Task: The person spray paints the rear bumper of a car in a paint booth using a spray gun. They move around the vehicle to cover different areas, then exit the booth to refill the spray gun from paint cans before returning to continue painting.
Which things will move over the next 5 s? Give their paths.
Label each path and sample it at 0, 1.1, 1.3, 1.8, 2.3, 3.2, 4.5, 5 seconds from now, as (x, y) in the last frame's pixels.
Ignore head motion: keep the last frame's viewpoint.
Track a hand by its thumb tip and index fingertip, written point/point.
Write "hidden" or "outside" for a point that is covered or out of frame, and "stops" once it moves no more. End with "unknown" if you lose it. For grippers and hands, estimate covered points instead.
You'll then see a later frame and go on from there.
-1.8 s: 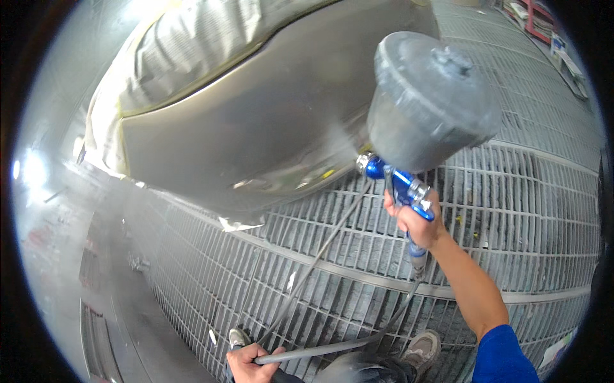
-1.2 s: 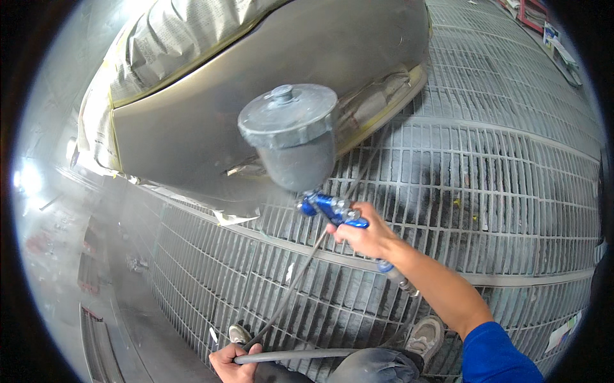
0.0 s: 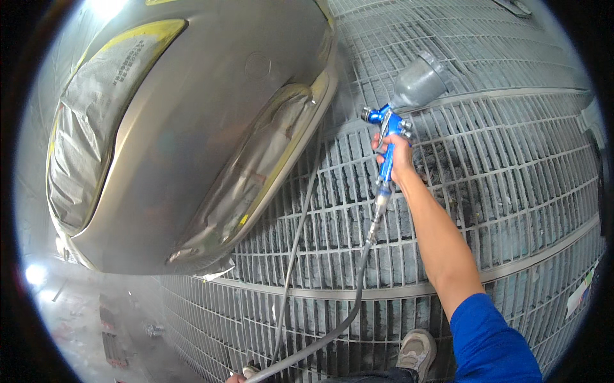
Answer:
blue spray gun with grey cup: (394, 117) (307, 252) (349, 198) outside outside outside (344, 3) (383, 4)
grey air hose: (331, 335) (254, 360) (260, 361) outside hidden hidden (511, 65) (510, 89)
left hand: (256, 382)/outside (214, 351)/(208, 359) (216, 344)/(212, 345) outside unknown
right hand: (385, 137)/(376, 135) (310, 283)/(294, 262) (342, 232)/(333, 214) outside unknown

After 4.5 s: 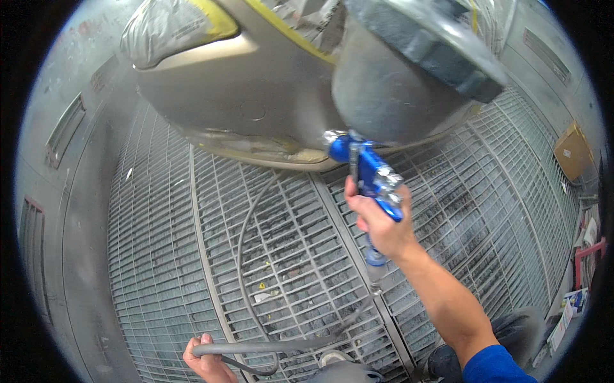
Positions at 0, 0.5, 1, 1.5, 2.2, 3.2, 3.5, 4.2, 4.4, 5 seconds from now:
blue spray gun with grey cup: (365, 153) (434, 195) (392, 199) (345, 190) (352, 217) (505, 105) (526, 100) (532, 118) (523, 140) (491, 146)
grey air hose: (293, 345) (292, 340) (275, 340) (270, 352) (274, 344) (503, 280) (533, 237) (532, 213) (527, 228) (485, 219)
left hand: (198, 333)/(201, 354) (222, 334)/(218, 354) (213, 343)/(212, 361) (200, 347)/(205, 363) (205, 334)/(208, 351) (367, 322)/(355, 357) (458, 287)/(460, 304) (482, 263)/(484, 278) (485, 264)/(483, 277) (466, 273)/(466, 283)
right hand: (352, 200)/(358, 154) (404, 219)/(405, 203) (371, 221)/(368, 214) (334, 217)/(330, 215) (337, 241)/(333, 236) (509, 134)/(503, 132) (531, 125)/(525, 122) (530, 132)/(525, 120) (524, 158)/(516, 147) (484, 151)/(479, 145)

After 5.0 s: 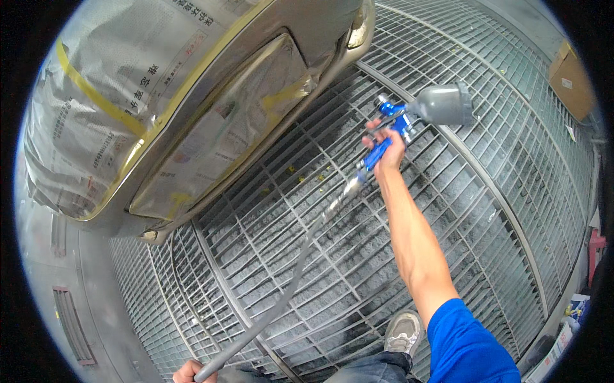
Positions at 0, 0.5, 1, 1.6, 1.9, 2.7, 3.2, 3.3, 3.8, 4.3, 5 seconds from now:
blue spray gun with grey cup: (403, 115) (333, 180) (202, 253) (336, 121) (424, 49) (454, 69) (410, 79) (411, 65) (406, 2) (412, 16) (421, 16)
grey air hose: (273, 312) (252, 353) (221, 377) (286, 341) (302, 311) (439, 162) (479, 139) (479, 121) (470, 64) (496, 89) (494, 118)
left hand: (207, 368)/(206, 375) (200, 373)/outside outside (203, 361)/(206, 360) (208, 345)/(215, 344) (322, 233)/(331, 238) (463, 189)/(469, 195) (471, 173)/(475, 180) (482, 134)/(486, 140) (487, 135)/(500, 150) (498, 220)/(504, 235)
right hand: (387, 129)/(379, 120) (326, 206)/(318, 201) (213, 278)/(211, 275) (341, 158)/(339, 161) (426, 79)/(414, 73) (456, 82)/(442, 77) (424, 89)/(417, 89) (422, 73)/(416, 73) (409, 9)/(406, 12) (429, 31)/(425, 31) (430, 39)/(420, 32)

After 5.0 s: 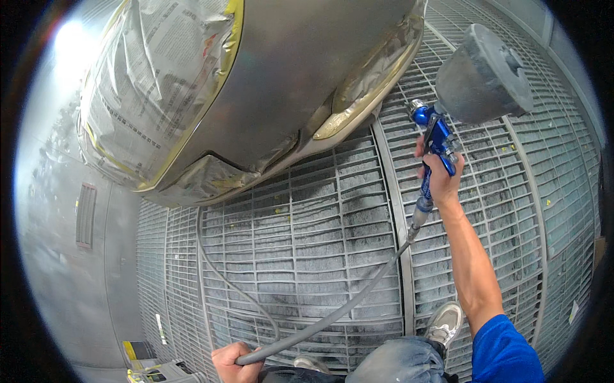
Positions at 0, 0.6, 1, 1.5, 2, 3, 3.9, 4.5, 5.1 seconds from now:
blue spray gun with grey cup: (436, 119) (324, 187) (418, 104) (467, 21) (286, 119) outside outside (149, 6) hidden
grey air hose: (336, 314) (313, 335) (375, 311) (383, 286) (267, 353) outside hidden outside (330, 350)
left hand: (256, 352)/(249, 359) (261, 355)/(245, 368) (286, 344)/(273, 354) (263, 336)/(256, 339) (196, 324)/(198, 342) (230, 357)/(213, 380) (172, 370)/(181, 377) (165, 371)/(168, 358) (252, 322)/(252, 330)
right hand: (428, 157)/(420, 143) (332, 216)/(324, 206) (423, 143)/(413, 130) (474, 57)/(468, 52) (307, 178)/(306, 173) outside outside (161, 1)/(164, 38) unknown

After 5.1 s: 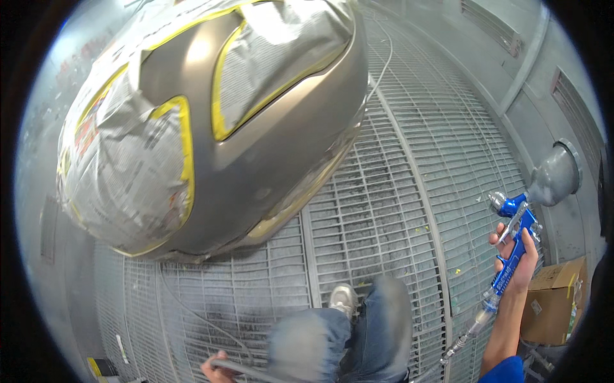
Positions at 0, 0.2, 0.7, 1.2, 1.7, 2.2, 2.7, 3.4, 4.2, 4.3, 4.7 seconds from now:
blue spray gun with grey cup: (521, 211) (529, 195) (453, 83) (388, 34) outside (425, 28) (393, 107) (420, 97) (374, 165) (377, 167) (402, 149)
grey air hose: (254, 373) (310, 339) (471, 287) (524, 209) (508, 113) (493, 149) (479, 206) (433, 221) (428, 265) (432, 265) (437, 265)
left hand: (213, 354)/(213, 358) (256, 343)/(261, 341) (313, 348)/(321, 359) (378, 365)/(388, 373) (450, 301)/(465, 304) (442, 306)/(450, 304) (418, 314)/(426, 313) (398, 300)/(394, 297) (410, 324)/(407, 325) (406, 331)/(409, 329) (401, 333)/(410, 330)
right hand: (527, 228)/(508, 219) (531, 212)/(514, 205) (474, 99)/(443, 96) (432, 46)/(388, 41) (430, 1)/(420, 2) (441, 47)/(431, 46) (425, 120)/(399, 111) (423, 117)/(415, 110) (389, 185)/(372, 177) (393, 187)/(369, 171) (405, 165)/(394, 157)

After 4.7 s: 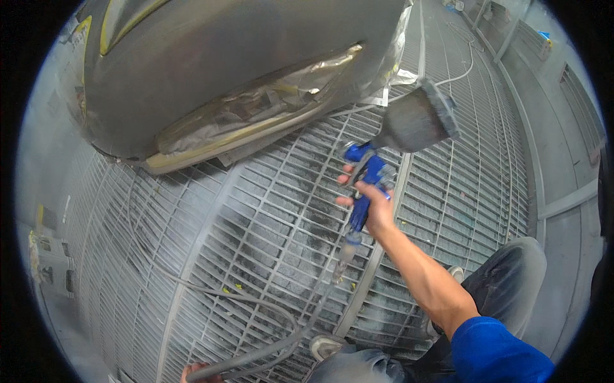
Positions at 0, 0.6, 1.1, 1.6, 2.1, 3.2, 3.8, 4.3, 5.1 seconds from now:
blue spray gun with grey cup: (369, 161) (258, 200) (356, 152) (412, 105) (329, 153) (431, 84) (449, 28) (463, 17) outside
grey air hose: (269, 349) (248, 353) (292, 329) (352, 283) (330, 313) (437, 233) (522, 242) (539, 186) (570, 138)
left hand: (186, 364)/(193, 371) outside (223, 367)/(227, 375) (276, 349)/(281, 351) (237, 356)/(237, 351) (317, 304)/(324, 312) outside outside (308, 352)/outside
right hand: (358, 186)/(352, 165) (261, 227)/(253, 221) (349, 174)/(343, 169) (404, 120)/(399, 120) (343, 185)/(329, 175) (441, 113)/(431, 109) (474, 62)/(464, 61) (471, 37)/(466, 40) outside

